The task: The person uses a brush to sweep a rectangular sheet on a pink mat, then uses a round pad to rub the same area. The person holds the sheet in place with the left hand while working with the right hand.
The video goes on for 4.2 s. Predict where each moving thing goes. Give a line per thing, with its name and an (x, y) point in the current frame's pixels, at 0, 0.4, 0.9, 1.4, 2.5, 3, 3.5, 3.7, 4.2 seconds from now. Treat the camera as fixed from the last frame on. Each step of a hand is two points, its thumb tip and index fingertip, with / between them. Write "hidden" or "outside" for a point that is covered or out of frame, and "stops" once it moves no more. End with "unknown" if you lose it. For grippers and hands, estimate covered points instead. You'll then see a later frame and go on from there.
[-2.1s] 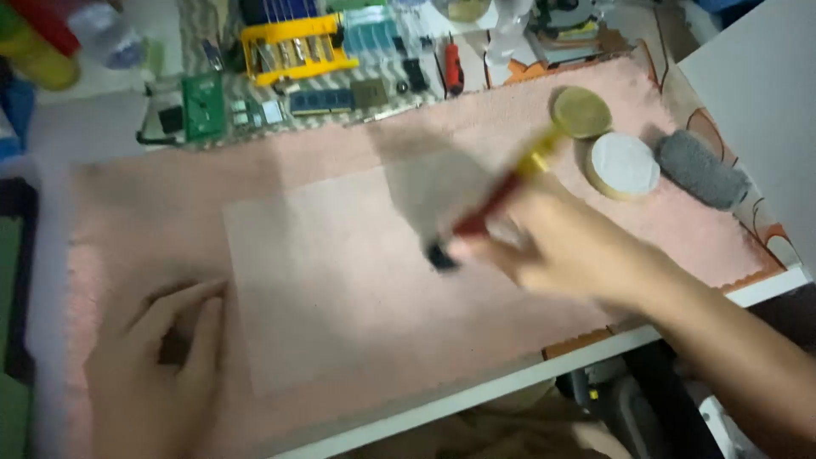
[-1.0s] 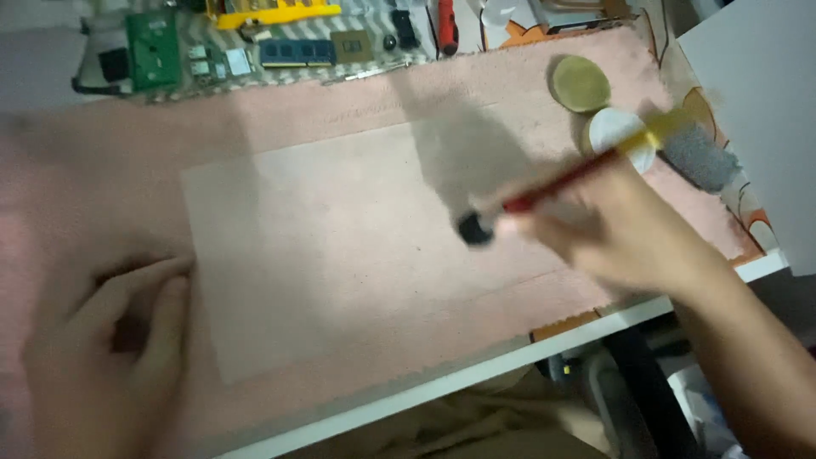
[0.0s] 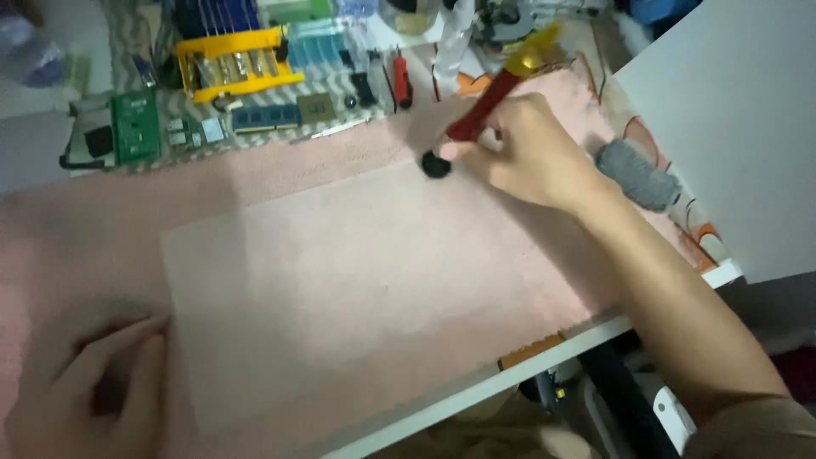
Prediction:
red and gold handled brush: (492, 98) (615, 247) (459, 83) (195, 169) (191, 155) (224, 158) (248, 147) (269, 143) (288, 145)
left hand: (158, 334)/(160, 329) (164, 334)/(169, 325) (179, 338)/(186, 323) (167, 334)/(177, 322) (169, 333)/(177, 317) (174, 329)/(182, 313) (179, 333)/(186, 316) (175, 333)/(182, 318) (170, 335)/(181, 319)
right hand: (437, 149)/(458, 152) (554, 286)/(528, 261) (405, 139)/(414, 143) (162, 239)/(170, 237) (200, 217)/(223, 228) (225, 224)/(243, 233) (240, 202)/(245, 209) (267, 205)/(261, 218) (269, 209)/(254, 210)

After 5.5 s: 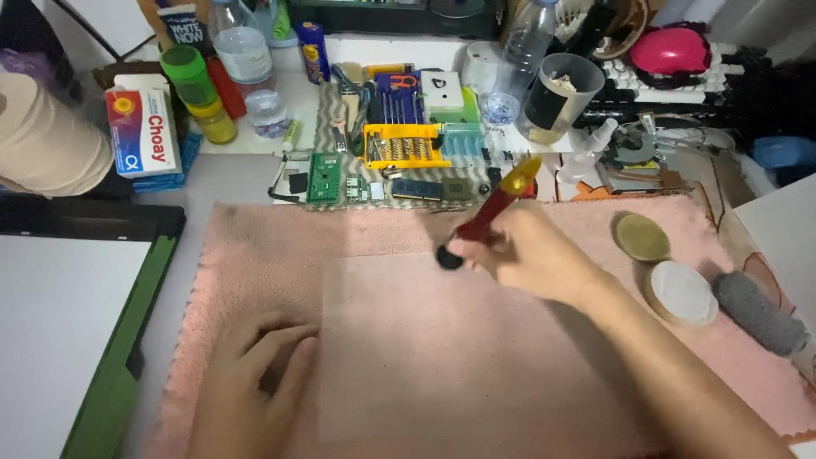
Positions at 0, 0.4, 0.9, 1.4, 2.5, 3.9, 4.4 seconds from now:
red and gold handled brush: (490, 212) (501, 220) (539, 205) (550, 215) (606, 206) (639, 232) (631, 236)
right hand: (455, 251)/(459, 262) (458, 260)/(456, 266) (498, 242)/(517, 264) (502, 255)/(501, 264) (556, 248)/(568, 259) (572, 275)/(559, 262) (583, 284)/(572, 275)

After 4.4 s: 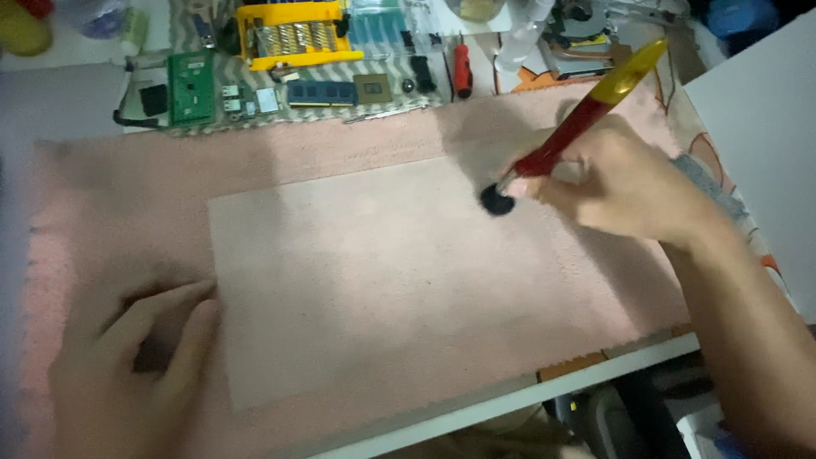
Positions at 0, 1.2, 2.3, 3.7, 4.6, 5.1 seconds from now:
red and gold handled brush: (576, 124) (491, 139) (407, 145) (321, 139) (271, 224) (345, 183)
left hand: (203, 307)/(203, 291) (208, 309)/(206, 299) (206, 309)/(210, 289) (188, 306)/(195, 298) (144, 301)/(176, 292) (157, 302)/(178, 288)
right hand: (523, 189)/(512, 180) (416, 206)/(407, 196) (350, 227)/(346, 223) (290, 243)/(277, 236) (235, 318)/(208, 319) (288, 267)/(293, 263)

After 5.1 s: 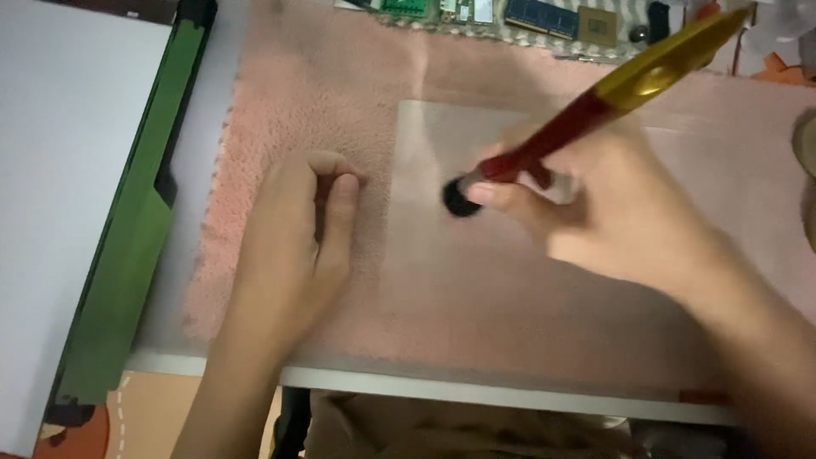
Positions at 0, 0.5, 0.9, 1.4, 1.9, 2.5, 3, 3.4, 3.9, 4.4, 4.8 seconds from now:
red and gold handled brush: (580, 117) (603, 142) (641, 149) (688, 131) (731, 161) (753, 175) outside outside outside outside outside
left hand: (345, 183)/(356, 177) (354, 190)/(365, 186) (358, 189)/(364, 192) (359, 193)/(369, 191) (358, 195)/(364, 192) (358, 194)/(367, 194) (353, 196)/(357, 195) (348, 192)/(352, 193) (339, 197)/(341, 192) (336, 192)/(342, 189) (340, 189)/(344, 189)
right hand: (476, 191)/(474, 189) (492, 231)/(486, 230) (549, 239)/(521, 220) (591, 208)/(548, 188) (613, 245)/(577, 219) (617, 223)/(599, 202) (693, 244)/(668, 217) (716, 229)/(708, 232) (715, 233)/(682, 225) (775, 265)/(765, 275) (775, 303)/(761, 280)

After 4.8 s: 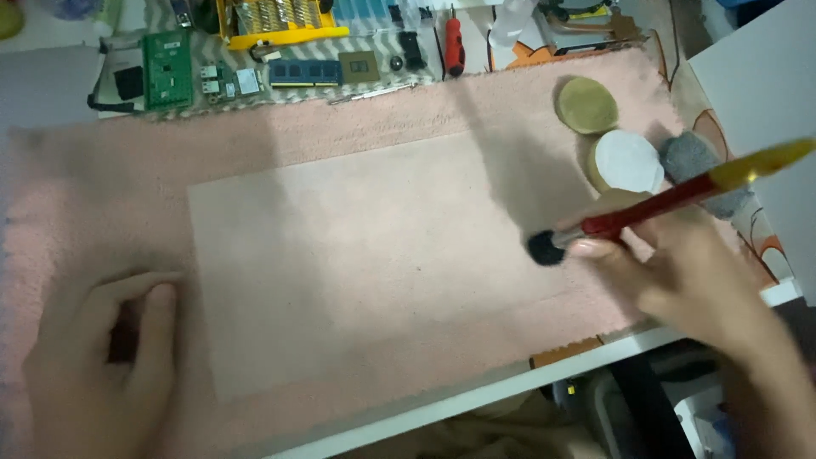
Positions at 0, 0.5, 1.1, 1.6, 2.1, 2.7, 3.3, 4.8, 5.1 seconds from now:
red and gold handled brush: (671, 199) (659, 241) (615, 217) (597, 252) (578, 222) (542, 263) (489, 260) (367, 258) (345, 300)
right hand: (577, 252)/(568, 233) (571, 287)/(558, 264) (522, 261)/(509, 246) (535, 318)/(491, 293) (493, 282)/(484, 260) (468, 326)/(447, 299) (409, 327)/(387, 307) (349, 340)/(309, 334) (327, 350)/(265, 380)

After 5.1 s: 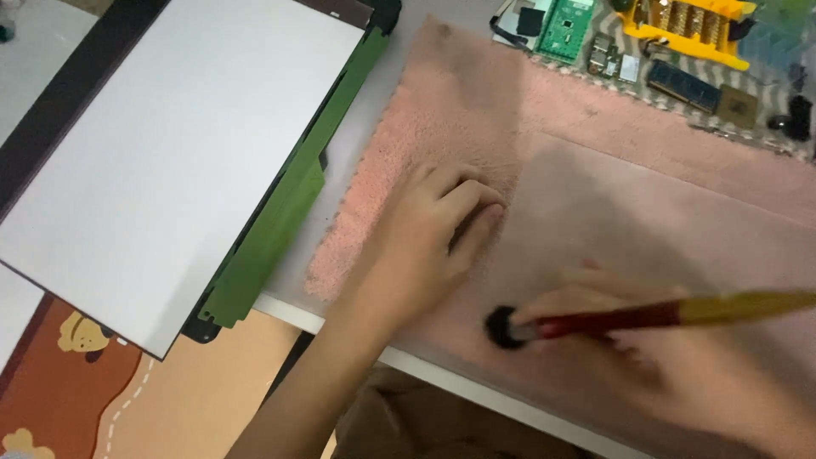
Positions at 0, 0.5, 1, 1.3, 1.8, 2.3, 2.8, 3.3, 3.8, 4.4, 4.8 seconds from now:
red and gold handled brush: (650, 315) (634, 239) (630, 200) (602, 182) (604, 110) (634, 99) (665, 90) (675, 124) (666, 165) (666, 202) (654, 254)
left hand: (497, 206)/(494, 211) (496, 208)/(496, 211) (494, 209)/(496, 204) (486, 203)/(494, 175) (484, 201)/(489, 164) (479, 206)/(496, 169) (483, 206)/(499, 170) (484, 204)/(498, 181) (487, 205)/(499, 196) (496, 207)/(500, 206) (492, 206)/(497, 206)
right hand: (583, 341)/(519, 329) (548, 267)/(513, 266) (635, 283)/(549, 260) (584, 261)/(534, 246) (572, 179)/(537, 165) (591, 180)/(559, 172) (596, 150)/(586, 138) (612, 210)/(600, 209) (573, 212)/(563, 199) (607, 260)/(570, 224) (588, 299)/(557, 259)

